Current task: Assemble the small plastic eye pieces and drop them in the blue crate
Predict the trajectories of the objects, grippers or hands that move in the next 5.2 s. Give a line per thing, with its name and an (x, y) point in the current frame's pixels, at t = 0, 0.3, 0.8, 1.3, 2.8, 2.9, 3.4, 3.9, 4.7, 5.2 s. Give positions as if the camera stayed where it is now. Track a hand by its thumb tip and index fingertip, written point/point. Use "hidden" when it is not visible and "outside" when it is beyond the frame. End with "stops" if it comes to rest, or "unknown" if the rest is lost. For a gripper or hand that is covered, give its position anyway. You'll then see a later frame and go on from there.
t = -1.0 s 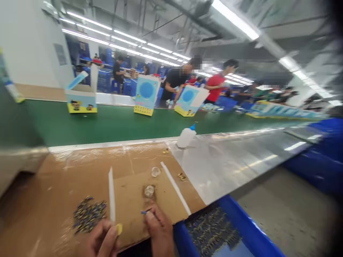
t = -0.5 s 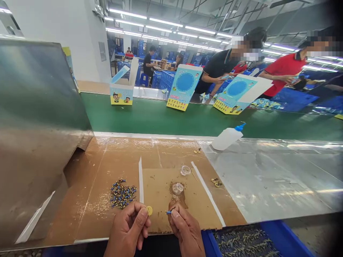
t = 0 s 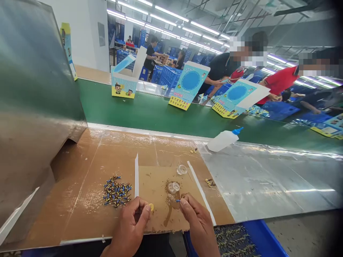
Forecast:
yellow plastic disc: (152, 207) (153, 211) (155, 213) (156, 214) (156, 213) (156, 213) (155, 212) (155, 212) (153, 210) (152, 208)
small blue and black plastic figure: (178, 201) (185, 188) (180, 187) (179, 186) (179, 187) (179, 186) (179, 186) (179, 185) (176, 199) (174, 212)
left hand: (151, 205)/(148, 218) (150, 209)/(148, 223) (151, 212)/(151, 222) stops
right hand: (182, 197)/(189, 215) (188, 185)/(197, 198) (183, 184)/(193, 196) stops

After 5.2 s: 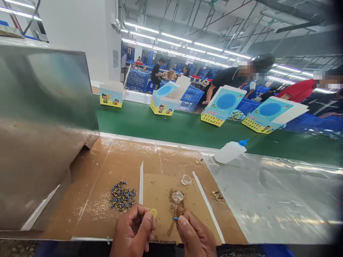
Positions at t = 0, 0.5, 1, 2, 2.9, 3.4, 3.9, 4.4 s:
yellow plastic disc: (154, 213) (153, 216) (153, 215) (151, 215) (151, 220) (152, 225) (152, 233) (149, 234)
small blue and black plastic figure: (175, 218) (160, 218) (157, 216) (154, 217) (155, 222) (154, 230) (156, 241) (152, 241)
left hand: (152, 210)/(151, 225) (152, 214)/(152, 228) (151, 213)/(153, 228) (146, 218)/(150, 222) (143, 223)/(150, 229) (143, 231)/(151, 227) (142, 237)/(151, 234) (142, 237)/(150, 235)
right hand: (181, 214)/(184, 236) (166, 216)/(166, 242) (163, 214)/(163, 241) (159, 218)/(159, 240) (160, 221)/(161, 241) (159, 231)/(158, 249) (160, 240)/outside (158, 240)/outside

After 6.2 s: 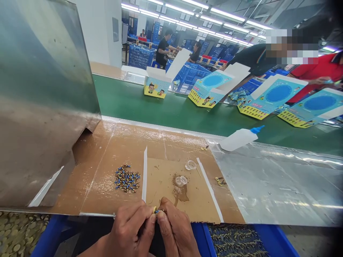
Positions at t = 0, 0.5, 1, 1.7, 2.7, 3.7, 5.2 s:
yellow plastic disc: (155, 209) (155, 209) (155, 197) (151, 197) (152, 208) (142, 219) (153, 211)
small blue and black plastic figure: (158, 211) (158, 211) (158, 199) (154, 196) (148, 203) (141, 213) (157, 210)
left hand: (151, 214)/(157, 221) (151, 214)/(158, 223) (151, 200)/(155, 215) (149, 193)/(148, 210) (151, 200)/(146, 216) (143, 211)/(137, 226) (149, 205)/(148, 227)
right hand: (162, 212)/(159, 229) (163, 212)/(159, 227) (160, 193)/(167, 213) (156, 190)/(165, 205) (175, 193)/(177, 219) (158, 206)/(162, 227) (159, 199)/(166, 222)

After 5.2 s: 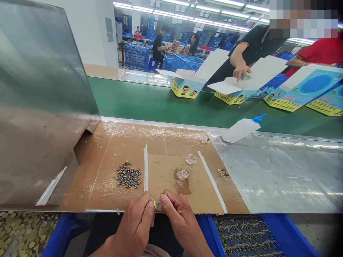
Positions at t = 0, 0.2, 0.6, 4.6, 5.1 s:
right hand: (160, 193)/(169, 215) (160, 194)/(167, 217) (163, 195)/(172, 214) outside outside

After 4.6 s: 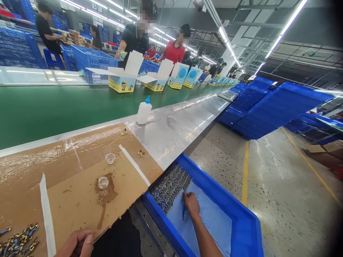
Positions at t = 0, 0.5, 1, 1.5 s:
right hand: (183, 193)/(186, 195) (186, 182)/(188, 182) (41, 204)/(50, 209) (29, 202)/(39, 199)

